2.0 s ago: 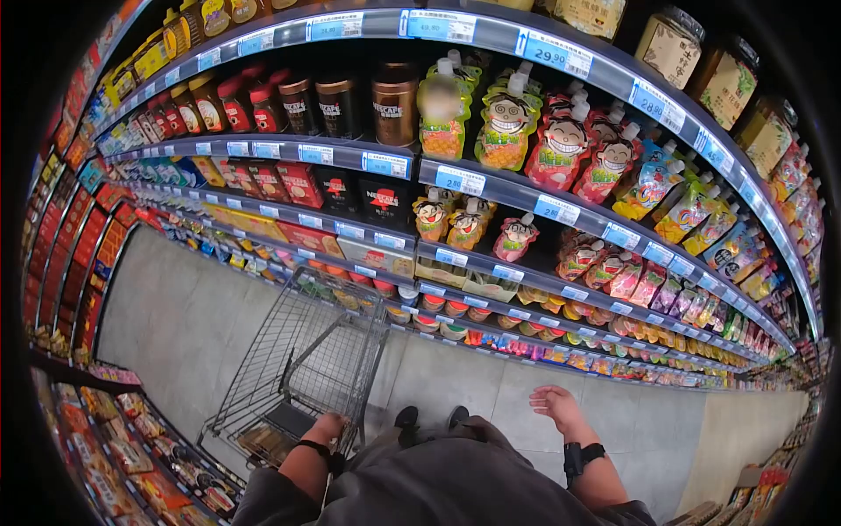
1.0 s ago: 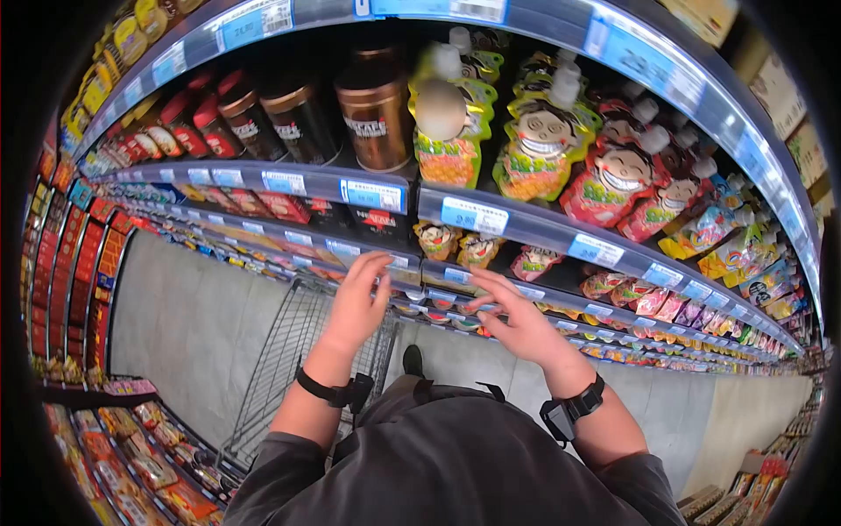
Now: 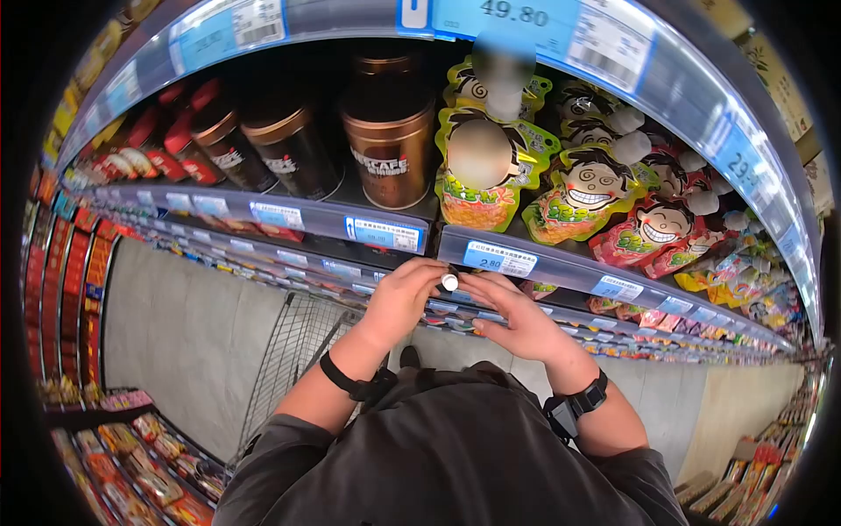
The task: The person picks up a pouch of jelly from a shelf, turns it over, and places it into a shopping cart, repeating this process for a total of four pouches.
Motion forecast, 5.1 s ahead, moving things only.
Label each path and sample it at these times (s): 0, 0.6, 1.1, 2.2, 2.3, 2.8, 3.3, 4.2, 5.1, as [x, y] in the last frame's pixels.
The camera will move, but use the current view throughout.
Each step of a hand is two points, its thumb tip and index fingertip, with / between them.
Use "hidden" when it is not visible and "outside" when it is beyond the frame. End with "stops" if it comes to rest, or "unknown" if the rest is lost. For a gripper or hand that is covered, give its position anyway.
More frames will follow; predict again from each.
yellow-orange cartoon jelly pouch: [447, 285] [466, 398] [409, 477] [320, 490] [323, 477] [348, 443] [345, 433] [326, 465] hidden
left hand: [433, 281]/[443, 272] [464, 417]/[460, 414] [385, 494]/[369, 483] [308, 510]/[311, 505] [312, 496]/[313, 493] [354, 449]/[352, 449] [346, 439]/[345, 443] [301, 487]/[302, 483] [403, 389]/[402, 379]
right hand: [480, 321]/[465, 276] [481, 412]/[458, 397] [439, 479]/[431, 471] [316, 472]/[318, 471] [318, 456]/[320, 458] [342, 447]/[343, 447] [348, 445]/[352, 447] [406, 422]/[401, 419] [562, 373]/[552, 370]

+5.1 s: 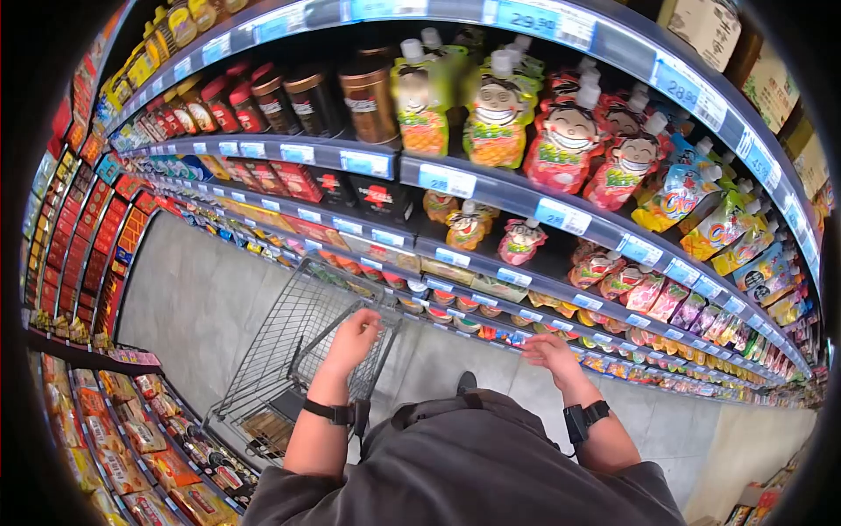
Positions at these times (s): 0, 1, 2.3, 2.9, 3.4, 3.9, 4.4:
yellow-orange cartoon jelly pouch: [467, 227] [462, 234] [399, 388] [289, 432] [271, 443] [294, 405] [326, 401]
left hand: [375, 325]/[377, 318] [464, 227]/[463, 220] [370, 367]/[371, 369] [256, 432]/[266, 438] [249, 453]/[254, 455] [278, 413]/[282, 419] [315, 397]/[315, 401]
right hand: [538, 343]/[530, 340] [486, 252]/[490, 219] [410, 386]/[412, 389] [301, 433]/[296, 424] [271, 425]/[275, 428] [300, 391]/[302, 393] [322, 393]/[328, 393]

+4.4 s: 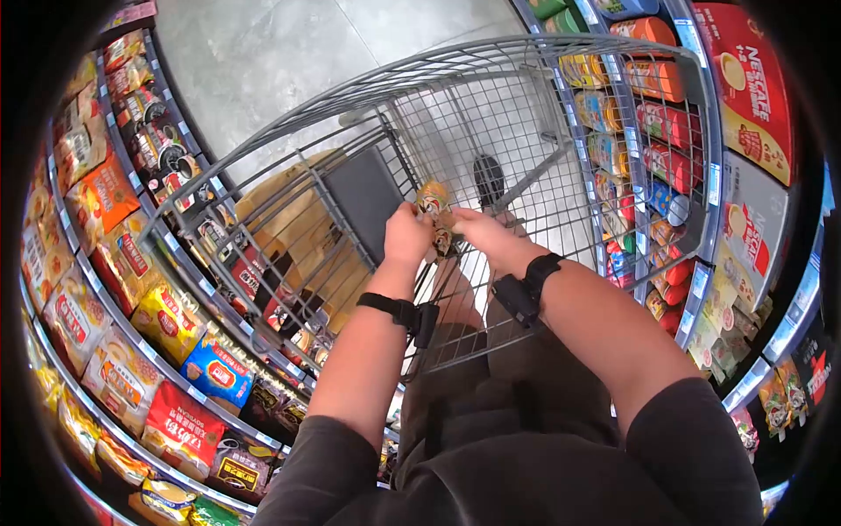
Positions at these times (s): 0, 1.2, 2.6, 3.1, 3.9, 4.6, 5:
yellow-orange cartoon jelly pouch: [443, 231] [446, 202] stops
left hand: [428, 214]/[416, 211] [353, 400]/[353, 384] [677, 456]/[686, 443] [728, 435]/[753, 417] [725, 441]/[747, 426] [753, 436]/[774, 429] [784, 417]/[795, 404]
right hand: [453, 227]/[451, 213] [585, 359]/[572, 338] [662, 467]/[670, 457] [709, 446]/[729, 434] [715, 446]/[733, 429] [710, 447]/[725, 440] [755, 441]/[776, 420]

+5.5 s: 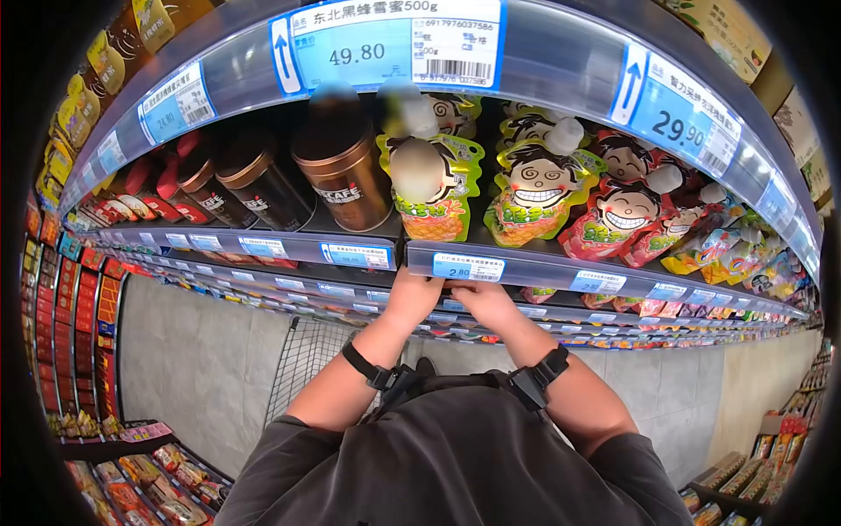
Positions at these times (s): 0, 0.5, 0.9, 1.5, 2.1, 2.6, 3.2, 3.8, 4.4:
yellow-orange cartoon jelly pouch: [455, 279] [454, 285] [481, 377] [445, 465] [358, 525] [335, 488] [356, 450] [358, 453] [336, 465]
left hand: [443, 267]/[439, 258] [450, 286]/[447, 275] [472, 386]/[469, 384] [426, 478]/[426, 471] outside [327, 502]/[325, 498] [351, 447]/[351, 450] [349, 449]/[351, 448] [324, 497]/[323, 491]
right hand: [454, 291]/[446, 284] [478, 317]/[466, 279] [492, 391]/[477, 366] [464, 452]/[458, 444] [362, 509]/[362, 503] [339, 470]/[340, 468] [349, 443]/[350, 439] [350, 451]/[352, 449] [339, 445]/[339, 446]

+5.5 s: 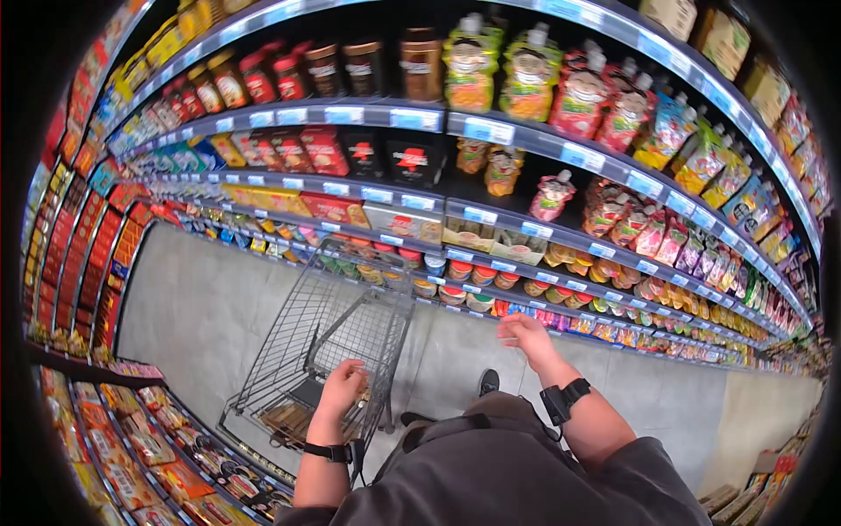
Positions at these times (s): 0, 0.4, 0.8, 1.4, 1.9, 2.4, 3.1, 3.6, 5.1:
yellow-orange cartoon jelly pouch: [502, 171] [502, 171] [502, 171] [499, 184] [497, 195] [484, 221] [471, 356] [358, 417] [373, 388]
left hand: [359, 375]/[364, 366] [459, 295]/[459, 281] [474, 239]/[477, 224] [484, 179]/[483, 174] [490, 188]/[491, 178] [481, 222]/[477, 215] [458, 350]/[451, 353] [337, 429]/[342, 428] [359, 396]/[357, 396]
right hand: [509, 323]/[503, 320] [578, 303]/[571, 297] [555, 257]/[547, 237] [507, 202]/[518, 179] [511, 198]/[513, 191] [502, 219]/[498, 220] [467, 339]/[463, 341] [371, 426]/[363, 416] [372, 381]/[378, 379]

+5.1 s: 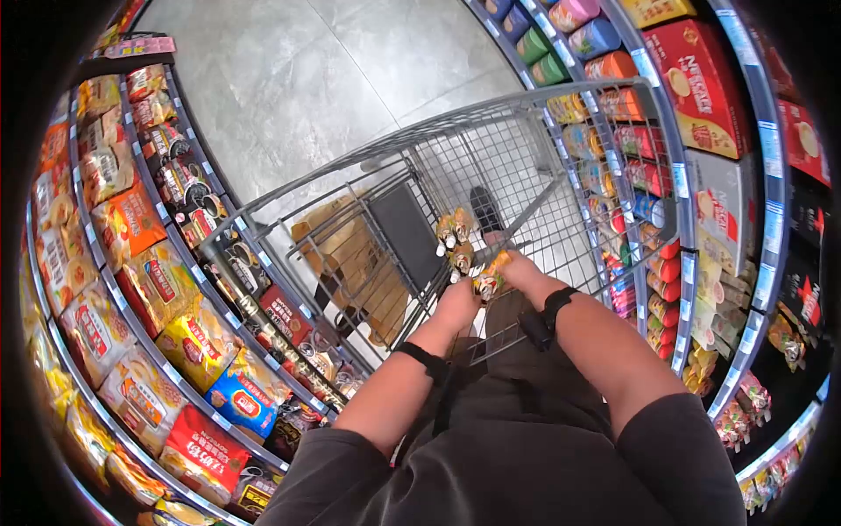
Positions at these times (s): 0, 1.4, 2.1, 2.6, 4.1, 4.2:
yellow-orange cartoon jelly pouch: [489, 279] [472, 260] [472, 260] [472, 260] hidden hidden
left hand: [478, 298]/[470, 285] [378, 337]/[367, 309] [365, 404]/[364, 384] [503, 412]/[516, 394] [793, 334]/[794, 321] [792, 333]/[792, 320]
right hand: [492, 267]/[496, 262] [536, 284]/[527, 285] [629, 408]/[616, 416] [631, 432]/[626, 429] [793, 349]/[792, 335] [793, 350]/[793, 335]

